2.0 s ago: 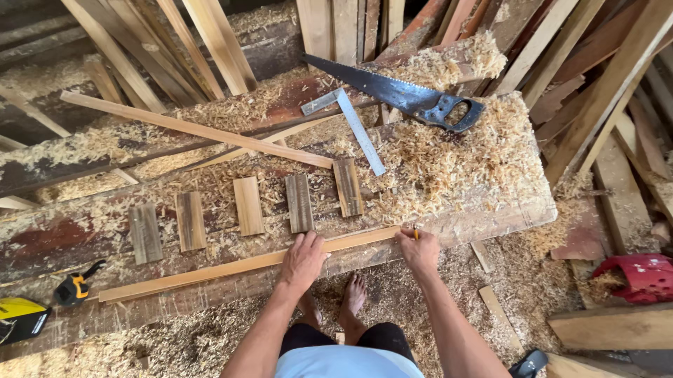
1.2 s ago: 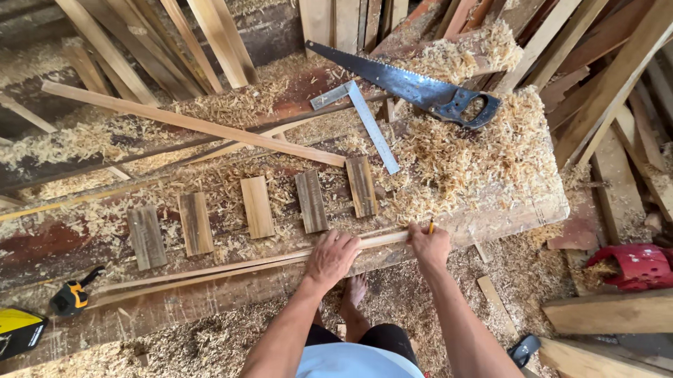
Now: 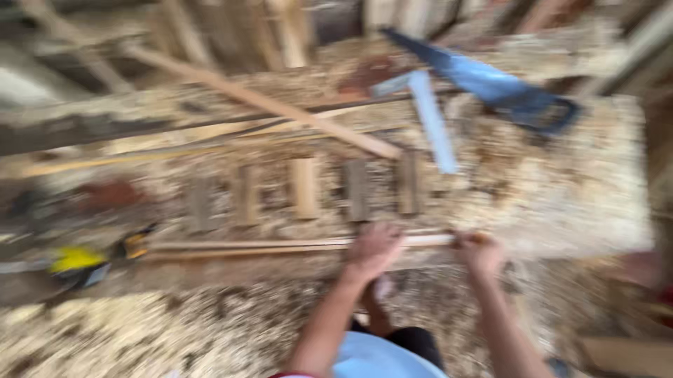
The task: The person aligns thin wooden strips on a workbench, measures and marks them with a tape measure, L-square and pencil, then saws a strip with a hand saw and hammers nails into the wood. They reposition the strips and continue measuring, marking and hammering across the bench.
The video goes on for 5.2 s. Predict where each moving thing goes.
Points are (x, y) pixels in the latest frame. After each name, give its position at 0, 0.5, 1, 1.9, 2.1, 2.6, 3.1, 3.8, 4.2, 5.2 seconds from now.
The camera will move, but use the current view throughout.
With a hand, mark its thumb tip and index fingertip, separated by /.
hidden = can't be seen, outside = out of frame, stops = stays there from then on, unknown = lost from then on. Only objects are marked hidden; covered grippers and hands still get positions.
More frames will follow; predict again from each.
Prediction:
bunch of thin wooden strips: (303, 246) (295, 247) (298, 245) (310, 236) (315, 237) (312, 240) (309, 241) (298, 238) (93, 265) (39, 274)
yellow pencil: (476, 238) (478, 240) (421, 239) (326, 238) (323, 235) (415, 232) (487, 237) hidden hidden (191, 161)
yellow cardboard box of nails: (65, 271) (65, 271) (65, 271) (65, 271) (65, 271) (65, 271) (65, 271) (65, 271) (65, 271) (160, 170)
left hand: (398, 250)/(401, 234) (390, 251)/(394, 232) (395, 249)/(393, 226) (239, 245)/(249, 228) (236, 245)/(248, 227) (244, 254)/(244, 233) (232, 248)/(233, 239) (226, 243)/(238, 221) (90, 282)/(63, 281) (45, 266)/(37, 263)
right hand: (454, 234)/(457, 243) (462, 234)/(456, 242) (406, 247)/(412, 233) (318, 241)/(323, 231) (316, 239)/(318, 229) (408, 235)/(413, 226) (464, 234)/(474, 231) (405, 222)/(411, 212) (236, 262)/(241, 257) (183, 168)/(201, 169)

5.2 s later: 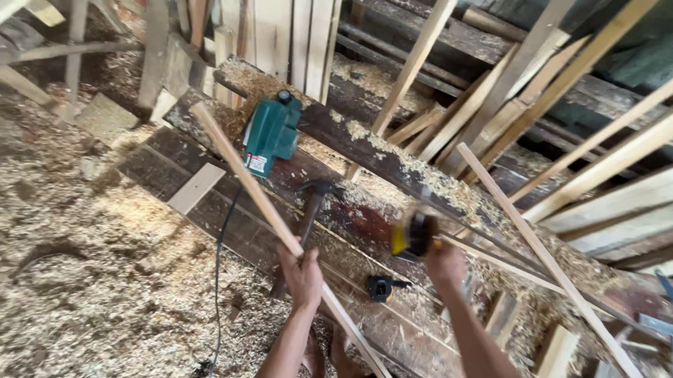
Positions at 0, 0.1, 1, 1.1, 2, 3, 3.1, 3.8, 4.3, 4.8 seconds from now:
bunch of thin wooden strips: (297, 252) (300, 242) (210, 235) (218, 235) (271, 253) (249, 265) (240, 259) (210, 257) (232, 291) (307, 303)
yellow pencil: (437, 244) (452, 246) (330, 230) hidden hidden hidden hidden hidden outside outside
yellow cardboard box of nails: (414, 234) (431, 240) stops
claw hammer: (306, 228) (306, 228) (327, 225) (346, 213) (380, 198) stops
black and orange tape measure: (380, 288) (380, 288) (380, 288) (380, 288) (431, 334) hidden hidden hidden (451, 344) (451, 344)
teal electric planer: (271, 132) (271, 132) (271, 132) (271, 132) (271, 132) (271, 132) (271, 132) (297, 174) (380, 304) (443, 333)
left hand: (311, 252)/(298, 240) (314, 240)/(300, 227) (230, 231)/(213, 221) (233, 232)/(222, 224) (285, 248)/(267, 235) (245, 244)/(218, 238) (233, 240)/(206, 238) (194, 234)/(155, 227) (237, 275)/(195, 266) (295, 272)/(263, 267)
right hand: (431, 245)/(434, 253) (445, 242)/(452, 251) (321, 237)/(335, 241) (346, 224)/(358, 229) (423, 346)/(419, 316) (339, 231)/(338, 222) (313, 214)/(311, 208) (304, 179)/(303, 183) (383, 330)/(385, 326) (447, 364)/(447, 341)

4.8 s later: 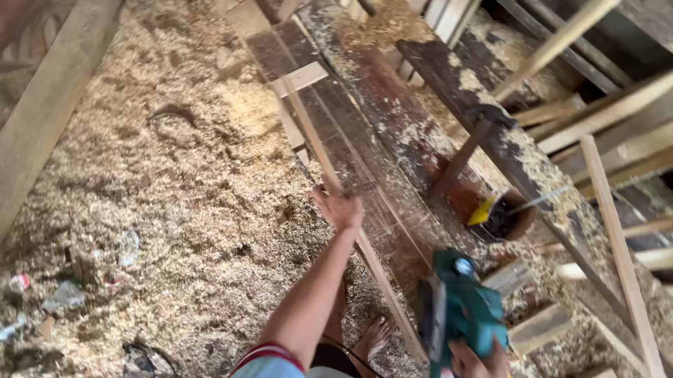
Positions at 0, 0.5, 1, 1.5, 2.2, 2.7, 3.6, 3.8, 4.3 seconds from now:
bunch of thin wooden strips: (349, 217) (358, 206) (356, 209) (354, 198) (364, 214) (362, 209) (361, 198) stops
black and orange tape measure: (468, 329) (468, 329) (468, 329) (478, 344) outside stops
teal electric planer: (465, 315) (488, 355) outside outside (466, 375) (451, 342) (391, 233) (370, 197) (348, 172)
left hand: (350, 185)/(325, 169) (375, 165)/(317, 162) (369, 191)/(331, 177) (471, 354)/(480, 322) (375, 214)/(354, 172) (375, 222)/(349, 175) (323, 171)/(327, 137) (313, 169)/(330, 138) (368, 237)/(365, 228)
right hand: (454, 344)/(465, 325) outside/(510, 362) outside outside outside (479, 373)/(459, 366) (421, 240)/(404, 255) (399, 198)/(384, 216) (373, 161)/(363, 185)

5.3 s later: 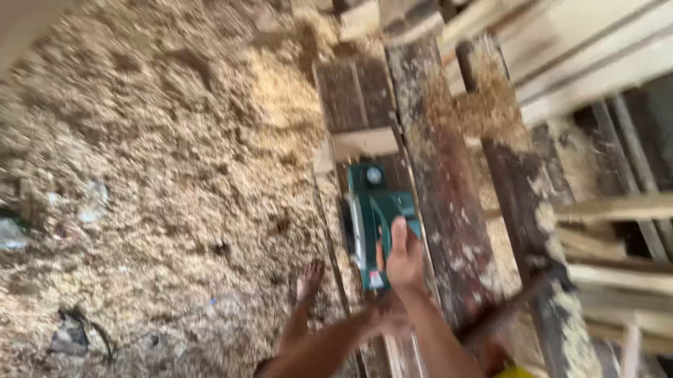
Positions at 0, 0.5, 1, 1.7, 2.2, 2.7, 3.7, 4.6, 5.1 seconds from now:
bunch of thin wooden strips: (391, 325) (373, 277) (377, 288) (374, 329) (374, 326) (374, 334) outside outside outside
teal electric planer: (379, 223) (371, 139) (483, 180) (477, 177) (477, 177) (477, 177) (477, 177) hidden hidden
left hand: (418, 320)/(418, 312) (415, 314)/(409, 306) (367, 292)/(380, 274) (368, 319)/(384, 316) (371, 360)/(391, 352) (376, 371)/(397, 366) outside outside outside
right hand: (405, 220)/(384, 231) (393, 129)/(371, 145) (524, 178)/(502, 170) outside outside outside outside outside outside

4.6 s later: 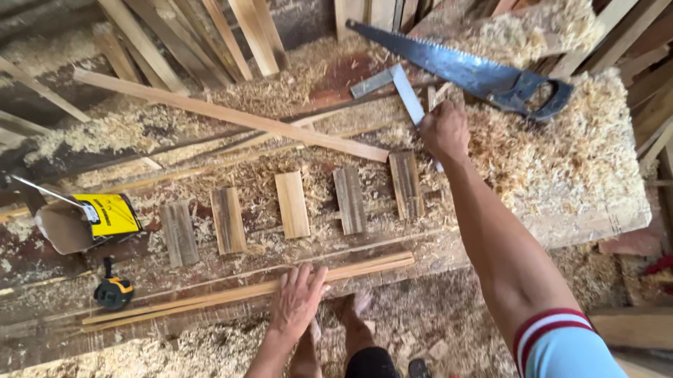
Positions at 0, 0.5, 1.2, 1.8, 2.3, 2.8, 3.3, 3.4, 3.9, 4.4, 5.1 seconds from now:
yellow pencil: hidden hidden (426, 273) (429, 275) (422, 278) (410, 272) (421, 270) (414, 271) (383, 287) (350, 287) (343, 283)
left hand: (325, 289)/(322, 267) (316, 282)/(320, 268) (333, 279)/(325, 267) (335, 282)/(338, 267) (340, 281)/(338, 267) (338, 282)/(331, 269) (342, 282)/(334, 274) (342, 282)/(335, 269) (316, 294)/(305, 282) (320, 290)/(310, 283) (320, 292)/(306, 273)
right hand: (429, 117)/(436, 114) (417, 120)/(427, 110) (408, 263)/(417, 251) (413, 262)/(418, 261) (448, 257)/(423, 266) (394, 267)/(395, 270) (400, 260)/(402, 265) (398, 261)/(399, 265) (368, 276)/(368, 276) (341, 284)/(342, 284) (334, 278)/(337, 280)

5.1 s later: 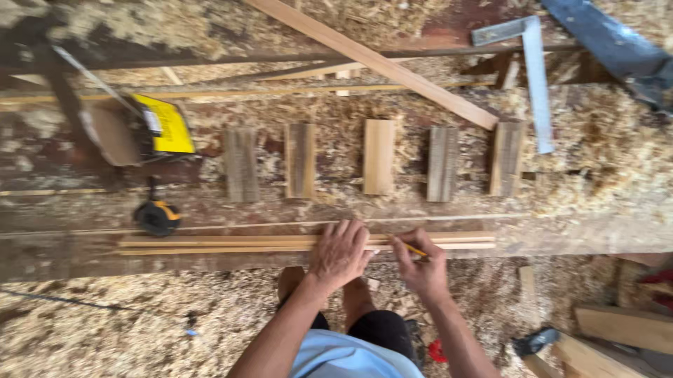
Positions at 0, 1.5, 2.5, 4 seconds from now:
bunch of thin wooden strips: (309, 244) (320, 243) (325, 243) (298, 244)
yellow pencil: (414, 250) (352, 248) (300, 255) (249, 264)
left hand: (369, 252)/(359, 231) (292, 256)/(284, 236) (261, 252)/(250, 240) (187, 258)/(179, 238)
right hand: (394, 242)/(396, 244) (331, 241)/(335, 242) (286, 244)/(286, 249) (230, 253)/(230, 253)

